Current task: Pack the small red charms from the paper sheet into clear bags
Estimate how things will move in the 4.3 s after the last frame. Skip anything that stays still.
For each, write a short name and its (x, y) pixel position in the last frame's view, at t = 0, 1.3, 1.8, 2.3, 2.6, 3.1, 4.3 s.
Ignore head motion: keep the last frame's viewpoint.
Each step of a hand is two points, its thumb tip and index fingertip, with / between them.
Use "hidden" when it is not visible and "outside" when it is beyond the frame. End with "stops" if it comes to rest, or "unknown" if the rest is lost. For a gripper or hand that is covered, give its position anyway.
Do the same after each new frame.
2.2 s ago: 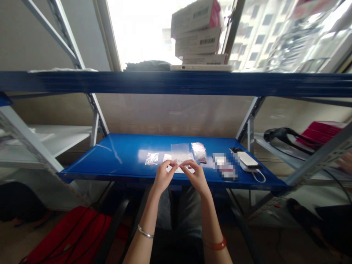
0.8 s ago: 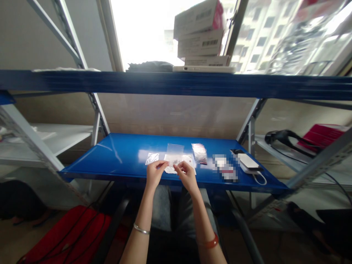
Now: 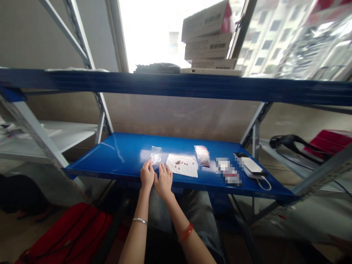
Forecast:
clear zip bag: (202, 155) (202, 155) (202, 156) (205, 163) (183, 172) (182, 170) (182, 178)
left hand: (150, 164)/(152, 159) (167, 168)/(172, 166) (172, 172)/(176, 170) (177, 167)/(176, 160) (181, 164)/(180, 157) (180, 166)/(183, 161) (184, 170)/(180, 180)
right hand: (157, 173)/(159, 164) (193, 169)/(195, 163) (207, 161)/(209, 160) (206, 163)/(208, 165) (187, 167)/(189, 168) (184, 163)/(179, 172) (183, 166)/(183, 176)

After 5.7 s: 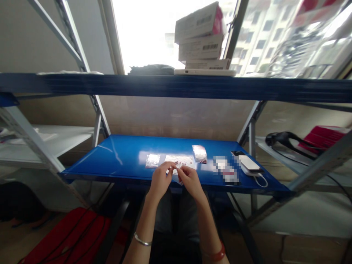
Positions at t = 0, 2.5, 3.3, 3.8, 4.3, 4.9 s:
clear zip bag: (177, 173) (171, 163) (195, 163) stops
left hand: (173, 168)/(177, 167) (171, 171)/(177, 165) (171, 174)/(174, 170) (170, 174)/(172, 169) (168, 170)/(171, 169) (167, 169)/(172, 169)
right hand: (177, 169)/(180, 178) (164, 171)/(178, 158) (186, 165)/(197, 161) stops

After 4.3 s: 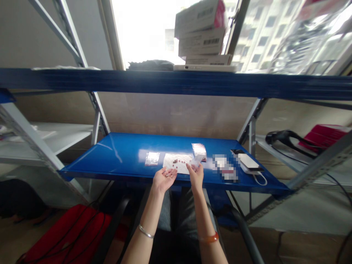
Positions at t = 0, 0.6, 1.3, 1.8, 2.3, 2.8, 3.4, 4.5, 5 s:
clear zip bag: (195, 161) (195, 161) (195, 161) (195, 162) (196, 161) (179, 169) (171, 178) (182, 157) (184, 156)
handful of small red charms: (169, 174) (171, 172) (174, 166) stops
left hand: (167, 168)/(170, 167) (166, 167)/(171, 167) (165, 165)/(171, 168) (166, 163)/(171, 169) (166, 164)/(173, 166) (168, 161)/(173, 162) (167, 157)/(169, 158) (178, 165)/(179, 169) (178, 164)/(178, 169)
right hand: (187, 163)/(195, 160) (187, 163)/(195, 160) (187, 163)/(196, 161) (187, 163)/(195, 160) (189, 164)/(193, 159) (184, 166)/(176, 164) (172, 176)/(178, 189) (182, 165)/(183, 173) (180, 166)/(179, 171)

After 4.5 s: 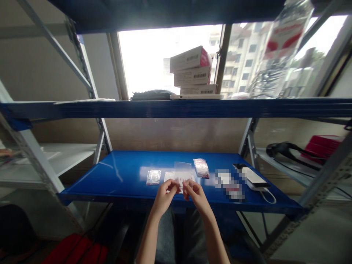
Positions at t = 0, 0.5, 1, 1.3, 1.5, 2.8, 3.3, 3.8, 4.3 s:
clear zip bag: (183, 175) (185, 174) (189, 173) (189, 174) (188, 175) (153, 177) stops
left hand: (179, 184)/(180, 188) (179, 183)/(180, 188) (182, 184)/(185, 181) (180, 182)/(184, 184) (178, 181)/(180, 186) (145, 184)/(146, 180) stops
right hand: (183, 183)/(185, 192) (182, 185)/(181, 190) (181, 186)/(182, 191) (180, 185)/(187, 193) (180, 184)/(192, 193) (167, 192)/(163, 189) (196, 168)/(200, 162) (195, 166)/(195, 166) (199, 175)/(199, 173)

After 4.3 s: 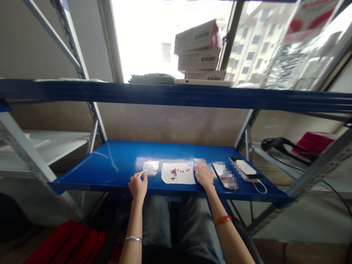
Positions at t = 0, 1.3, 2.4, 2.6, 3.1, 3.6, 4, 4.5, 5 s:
clear zip bag with red charms: (200, 164) (201, 168) (190, 177) (190, 187) (182, 182) (182, 183) (181, 184) (175, 182) (177, 178)
stack of filled clear bags: (201, 165) (206, 172) stops
left hand: (144, 175)/(144, 172) (159, 172)/(161, 169) (180, 174)/(180, 168) (184, 177)/(185, 177) (180, 175)/(181, 172) (181, 177)/(182, 175) (180, 176)/(182, 177) (171, 172)/(173, 173) (169, 177)/(177, 174)
right hand: (196, 167)/(196, 165) (206, 164)/(205, 164) (198, 168)/(199, 163) (192, 170)/(194, 166) (183, 172)/(180, 177) (184, 174)/(181, 179) (181, 173)/(180, 182) (176, 178)/(178, 187) (177, 176)/(178, 186)

